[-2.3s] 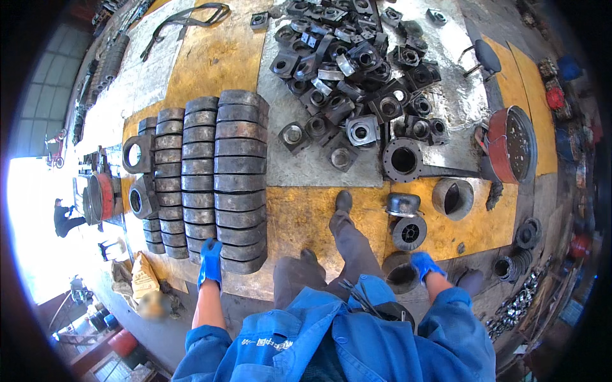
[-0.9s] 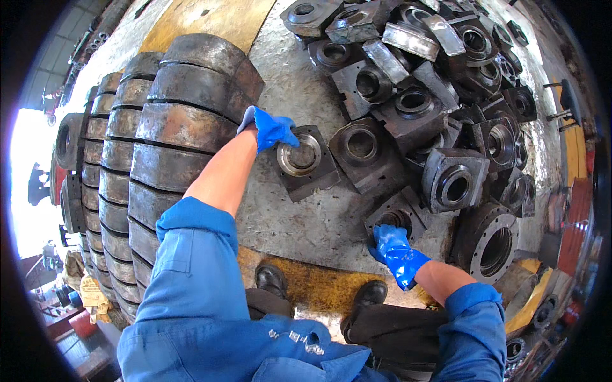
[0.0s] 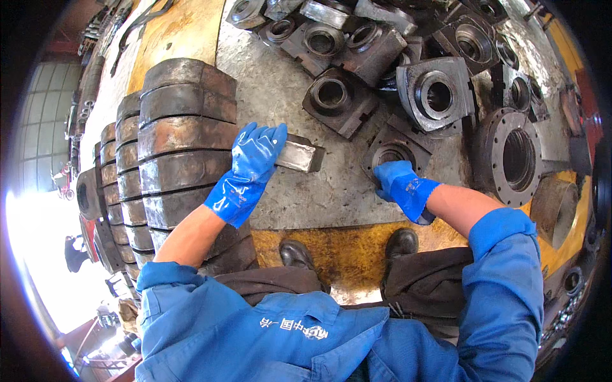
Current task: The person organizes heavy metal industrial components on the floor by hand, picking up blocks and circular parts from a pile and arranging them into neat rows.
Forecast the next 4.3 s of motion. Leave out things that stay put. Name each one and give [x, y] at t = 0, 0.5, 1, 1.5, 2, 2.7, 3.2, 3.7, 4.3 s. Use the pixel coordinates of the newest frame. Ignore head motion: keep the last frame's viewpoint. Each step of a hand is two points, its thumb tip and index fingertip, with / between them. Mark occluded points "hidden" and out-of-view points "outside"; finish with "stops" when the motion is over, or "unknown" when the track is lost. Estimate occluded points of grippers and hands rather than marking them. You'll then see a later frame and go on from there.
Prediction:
steel bearing block with shiny edge: [295, 154] [293, 153] [296, 148] [316, 136] [315, 140] [301, 148] [299, 151] [294, 145] [294, 145]
steel bearing block with pale edge: [396, 156] [399, 152] [398, 153] [386, 168] [362, 189] [334, 192] [286, 191] [299, 186] [295, 186]
left hand: [272, 151]/[284, 125] [274, 160]/[292, 124] [279, 159]/[291, 120] [300, 147]/[304, 109] [295, 154]/[304, 114] [304, 150]/[303, 116] [306, 137]/[303, 120] [253, 119]/[246, 117] [270, 174]/[284, 178]
right hand: [380, 191]/[383, 181] [380, 188]/[380, 177] [379, 186]/[387, 175] [389, 184]/[397, 178] [385, 148]/[375, 158] [372, 157]/[359, 158] [326, 180]/[309, 182] [324, 197]/[339, 192] [329, 194]/[339, 186]

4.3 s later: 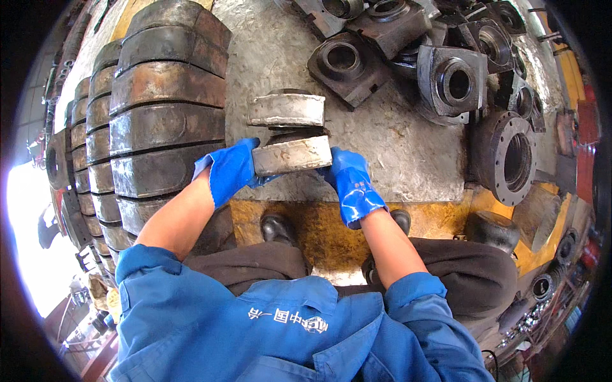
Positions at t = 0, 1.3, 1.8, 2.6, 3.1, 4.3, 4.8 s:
steel bearing block with shiny edge: [287, 109] [296, 121] [299, 119] [301, 121] [303, 118] [291, 113] [291, 113]
dark steel bearing block: [348, 67] [342, 64] [337, 80] [346, 99] [319, 78] [300, 50] [304, 72]
left hand: [258, 139]/[272, 145] [263, 94]/[250, 96] [267, 93]/[253, 94] [266, 94]/[255, 95] [265, 90]/[256, 91] [265, 92]/[258, 88] [264, 95]/[254, 93]
right hand: [319, 167]/[330, 159] [323, 78]/[333, 77] [330, 96]/[333, 94] [323, 82]/[319, 83] [306, 57]/[287, 54] [300, 20]/[304, 36] [273, 53]/[277, 61]

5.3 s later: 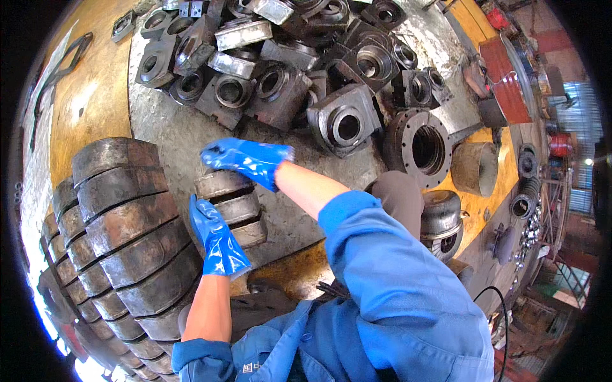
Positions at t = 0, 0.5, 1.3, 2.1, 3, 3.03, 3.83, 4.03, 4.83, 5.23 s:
steel bearing block with shiny edge: [234, 208] [234, 208] [234, 208] [223, 208] [210, 210] stops
steel bearing block with pale edge: [246, 234] [246, 234] [246, 234] [229, 235] stops
dark steel bearing block: [225, 181] [222, 185] [225, 175] [213, 182] [191, 186] stops
notched steel bearing block: [226, 97] [226, 97] [226, 97] [226, 97] [226, 97] [226, 97] [229, 92] [223, 98] [222, 109] [222, 109]
brownish steel bearing block: [277, 93] [277, 93] [277, 93] [277, 93] [277, 93] [277, 93] [277, 93] [277, 93] [276, 100] [272, 117]
left hand: [202, 200]/[193, 195] [201, 199]/[190, 194] [211, 255]/[217, 248] [270, 217]/[259, 205] [242, 244]/[249, 239] [238, 240]/[244, 236] [197, 195]/[170, 188] [197, 194]/[170, 187] [196, 192]/[170, 185] [196, 188]/[171, 183]
right hand: [206, 163]/[204, 154] [220, 158]/[219, 163] [246, 147]/[238, 151] [234, 153]/[224, 164] [205, 163]/[207, 157] [206, 160]/[209, 151] [212, 118]/[227, 97] [213, 126]/[225, 106] [271, 98]/[276, 91] [274, 120]/[276, 115]

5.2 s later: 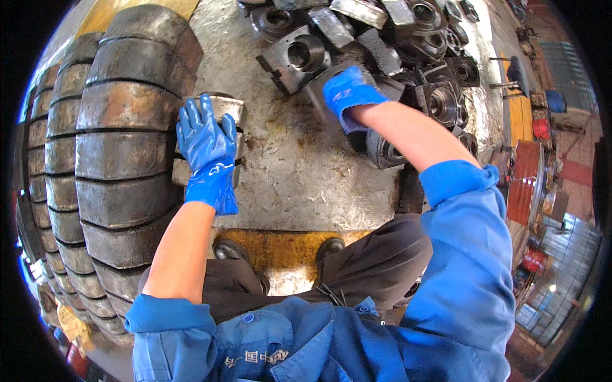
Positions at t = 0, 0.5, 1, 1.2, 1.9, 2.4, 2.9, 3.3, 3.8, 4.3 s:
brownish steel bearing block: [337, 94] [286, 149] [335, 183] [342, 193] stops
large gray bearing block: [387, 148] [387, 148] [387, 148] [387, 148] [393, 131] [388, 151] [379, 187] [373, 199] stops
left hand: [226, 116]/[203, 96] [224, 111]/[202, 90] [222, 109]/[202, 86] [216, 110]/[193, 91] [215, 110]/[192, 90] [216, 109]/[193, 89] [215, 108]/[192, 88] [203, 94]/[186, 75] [210, 105]/[190, 88] [222, 105]/[201, 86]
right hand: [334, 98]/[336, 94] [302, 167]/[300, 157] [339, 201]/[340, 196] [371, 176]/[377, 170] [369, 153]/[383, 142] [375, 180]/[383, 168] [371, 215]/[376, 207] [389, 180]/[392, 172] [309, 93]/[309, 72] [300, 74]/[299, 66]

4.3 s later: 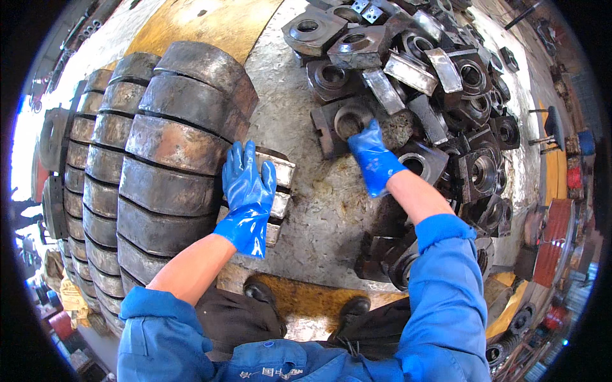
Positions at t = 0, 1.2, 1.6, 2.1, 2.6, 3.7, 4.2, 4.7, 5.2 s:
notched steel bearing block: [344, 125] [316, 125] [302, 119] [301, 121] [297, 126] [253, 136] stops
dark gray bearing block: [359, 46] [359, 46] [359, 46] [359, 46] [359, 46] [359, 46] [353, 38] [315, 80] [264, 102]
right hand: [343, 133]/[342, 124] [331, 101]/[321, 102] [325, 98]/[323, 112] [326, 93]/[326, 100] [321, 100]/[309, 103] [316, 87]/[321, 67] [325, 58]/[331, 46] [305, 74]/[311, 61] [248, 92]/[264, 87]

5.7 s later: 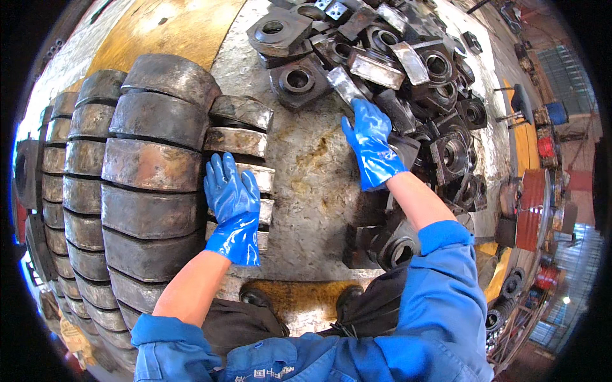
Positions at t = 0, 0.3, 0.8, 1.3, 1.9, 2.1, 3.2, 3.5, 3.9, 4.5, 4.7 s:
silver-edged bearing block: [346, 88] [346, 88] [346, 88] [343, 96] [338, 109] [336, 119] [305, 263] [304, 269] [316, 274] [308, 259] [306, 261]
left hand: [245, 173]/[225, 154] [241, 172]/[222, 154] [242, 172]/[221, 154] [244, 171]/[224, 152] [242, 169]/[222, 152] [244, 169]/[225, 152] [245, 163]/[225, 147] [243, 162]/[223, 146] [307, 267]/[325, 232] [283, 231]/[302, 207] [285, 248]/[305, 214]
right hand: [341, 121]/[351, 104] [348, 124]/[361, 100] [344, 93]/[355, 73] [352, 98]/[358, 77] [332, 112]/[339, 107] [318, 132]/[327, 125] [300, 240]/[316, 244] [298, 241]/[311, 234] [320, 268]/[322, 229] [313, 249]/[309, 214] [307, 250]/[302, 218]

